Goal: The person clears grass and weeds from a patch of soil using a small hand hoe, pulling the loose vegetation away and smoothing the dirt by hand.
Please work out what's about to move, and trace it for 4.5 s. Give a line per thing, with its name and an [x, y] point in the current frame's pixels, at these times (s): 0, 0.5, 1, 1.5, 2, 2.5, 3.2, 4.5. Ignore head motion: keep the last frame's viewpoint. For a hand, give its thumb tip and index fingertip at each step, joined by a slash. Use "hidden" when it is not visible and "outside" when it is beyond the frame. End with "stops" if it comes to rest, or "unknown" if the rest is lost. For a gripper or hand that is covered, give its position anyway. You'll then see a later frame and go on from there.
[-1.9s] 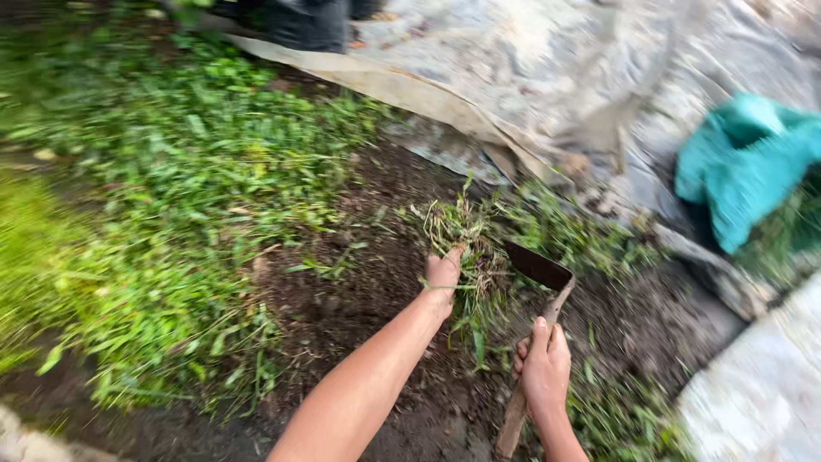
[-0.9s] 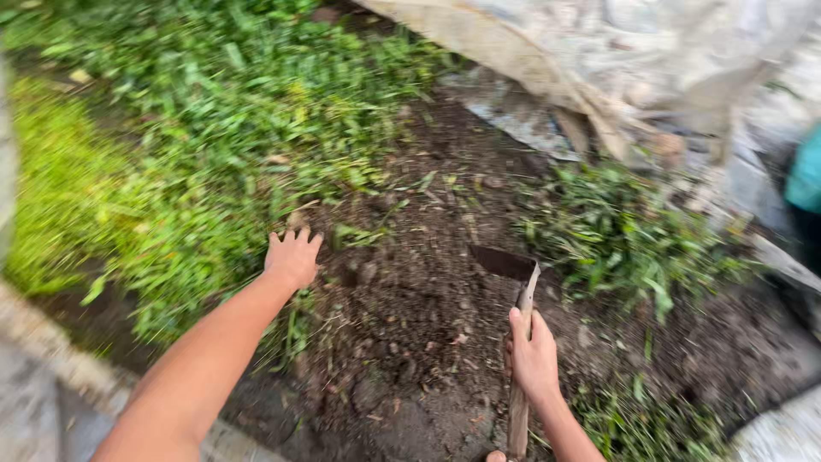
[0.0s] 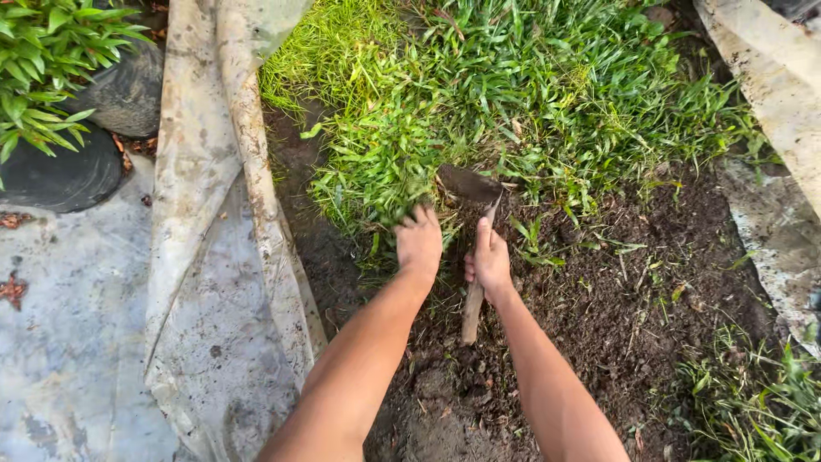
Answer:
small hand hoe with wooden handle: [485, 228] [478, 231] [456, 282] [481, 261] [494, 259] [458, 331] [549, 345] [573, 270]
tuft of weeds with soily roots: [400, 225] [407, 221] [403, 250] [391, 271] [391, 279] [400, 292] [478, 278] [520, 236]
left hand: [432, 232]/[426, 202] [432, 224]/[431, 229] [391, 252]/[389, 253] [363, 270]/[363, 259] [367, 276]/[368, 264] [380, 292]/[371, 274] [475, 287]/[483, 256] [517, 249]/[513, 217]
right hand: [483, 220]/[480, 247] [477, 223]/[472, 249] [455, 271]/[453, 299] [486, 243]/[473, 267] [511, 245]/[491, 272] [457, 322]/[446, 334] [552, 325]/[543, 351] [581, 254]/[564, 277]

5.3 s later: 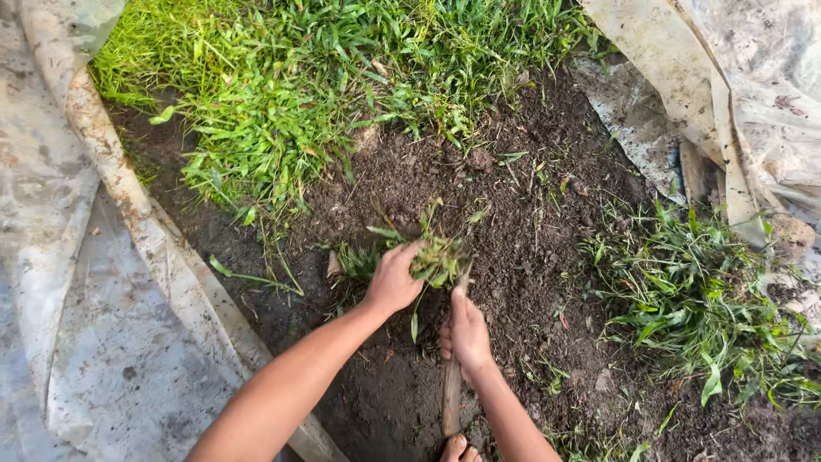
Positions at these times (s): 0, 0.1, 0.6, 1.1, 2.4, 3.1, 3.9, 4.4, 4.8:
small hand hoe with wooden handle: [457, 314] [471, 300] [554, 273] [542, 292] outside [589, 221] [653, 239] [656, 241] [650, 232]
tuft of weeds with soily roots: [421, 257] [434, 241] [398, 174] [345, 220] outside [805, 309] stops
left hand: [422, 275]/[425, 241] [432, 252]/[427, 219] [391, 191]/[378, 153] [382, 232]/[378, 208] [806, 313]/[802, 253] [387, 303]/[379, 280] [512, 198]/[529, 188] [423, 235]/[426, 219] [517, 217]/[527, 195]
right hand: [456, 292]/[450, 317] [472, 280]/[462, 308] [552, 262]/[543, 284] [539, 288]/[533, 307] outside [595, 201]/[577, 223] [648, 229]/[663, 244] [649, 230]/[666, 245] [639, 225]/[659, 236]

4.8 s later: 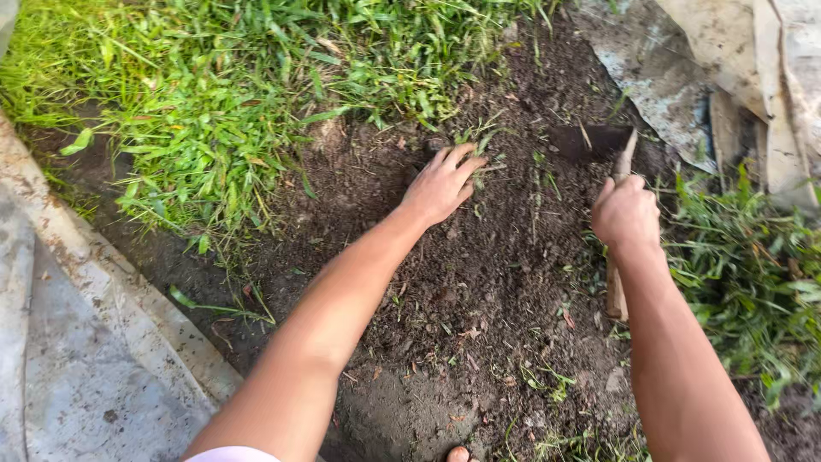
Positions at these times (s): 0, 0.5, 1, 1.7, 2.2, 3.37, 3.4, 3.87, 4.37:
small hand hoe with wooden handle: [620, 186] [682, 172] [690, 193] [685, 181] [687, 175] [684, 186] [686, 187] [684, 185] [543, 171]
small gray-brown stone: [437, 189] [437, 189] [437, 189] [437, 189] [437, 189] [423, 174] [415, 166] [401, 152] [385, 188]
left hand: [473, 187]/[481, 160] [484, 170]/[482, 158] [537, 186]/[542, 176] [525, 207]/[522, 205] [545, 240]/[543, 205] [423, 178]/[417, 165] [414, 169]/[408, 155] [416, 175]/[410, 154] [411, 198]/[400, 167]
right hand: [607, 180]/[629, 190] [674, 173]/[697, 188] [694, 211]/[705, 218] [702, 205]/[711, 207] [701, 197]/[711, 211] [701, 205]/[717, 214] [699, 207]/[716, 216] [695, 208]/[709, 218] [527, 178]/[550, 185]

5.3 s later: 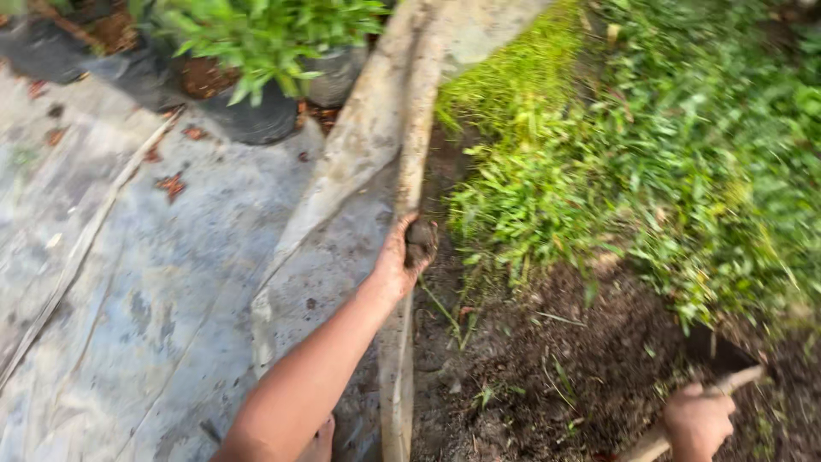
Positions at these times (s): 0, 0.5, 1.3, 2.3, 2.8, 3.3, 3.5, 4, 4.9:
small hand hoe with wooden handle: [712, 385] [707, 392] [696, 405] hidden hidden hidden hidden hidden hidden
small gray-brown stone: [419, 240] [235, 80] hidden hidden hidden hidden hidden hidden hidden
left hand: [412, 218]/[419, 222] [218, 48]/[221, 63] [390, 249]/[390, 211] outside unknown

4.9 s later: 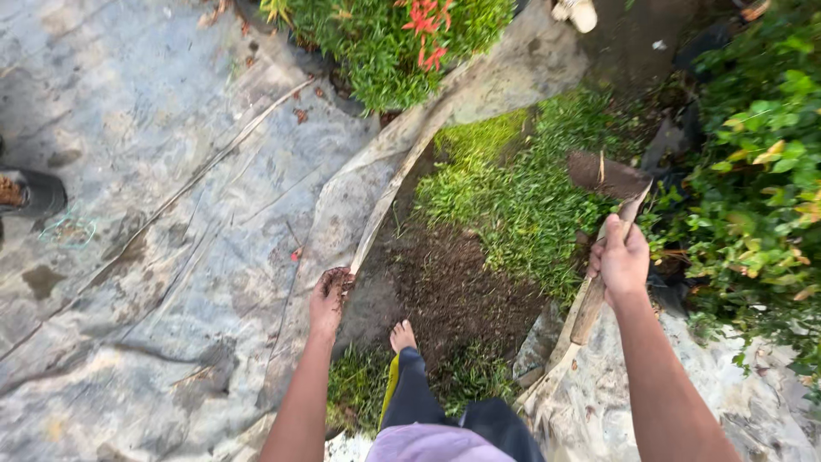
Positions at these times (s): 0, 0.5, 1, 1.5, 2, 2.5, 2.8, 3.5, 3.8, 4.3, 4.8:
small hand hoe with wooden handle: [613, 228] [590, 185] [650, 154] [671, 154] [585, 171] [501, 223] [464, 208] [447, 200] stops
left hand: [340, 276]/[347, 274] [345, 309]/[353, 308] [423, 281]/[422, 275] [457, 294]/[456, 286] [424, 322]/[422, 314] [433, 294]/[401, 294] [424, 252]/[387, 254] [418, 247]/[409, 238] [417, 227]/[413, 221] [422, 238]/[410, 226] [434, 237]/[432, 222]
right hand: [612, 216]/[607, 234] [583, 173]/[584, 188] [647, 143]/[646, 159] [673, 142]/[669, 158] [585, 163]/[586, 176] [494, 220]/[500, 227] [459, 207]/[462, 213] [442, 199]/[446, 202] stops

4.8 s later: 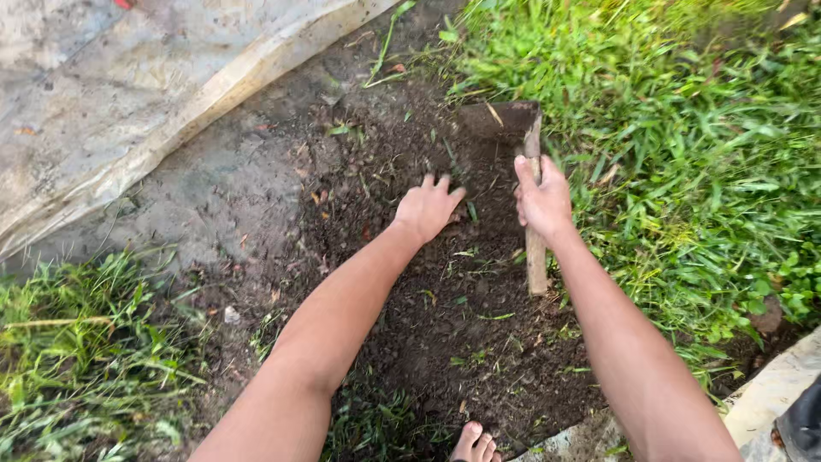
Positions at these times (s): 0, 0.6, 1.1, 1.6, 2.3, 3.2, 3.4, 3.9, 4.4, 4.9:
small hand hoe with wooden handle: [529, 169] [662, 144] [721, 222] [555, 180] [548, 158] [525, 131] [514, 118] stops
left hand: [448, 217]/[462, 188] [576, 250]/[568, 249] [550, 256]/[551, 229] [434, 229]/[395, 182] [453, 196]/[461, 173] [414, 147]/[394, 108] [401, 104]/[382, 59] [438, 126]/[441, 106] [475, 135]/[474, 66] [446, 161]/[444, 140]
right hand: [515, 157]/[519, 171] [654, 123]/[643, 142] [719, 202]/[705, 218] [553, 161]/[551, 183] [541, 142]/[543, 165] [519, 138]/[544, 146] [508, 128]/[534, 136] [510, 125]/[538, 134] [510, 122]/[538, 132] [510, 128]/[533, 138]

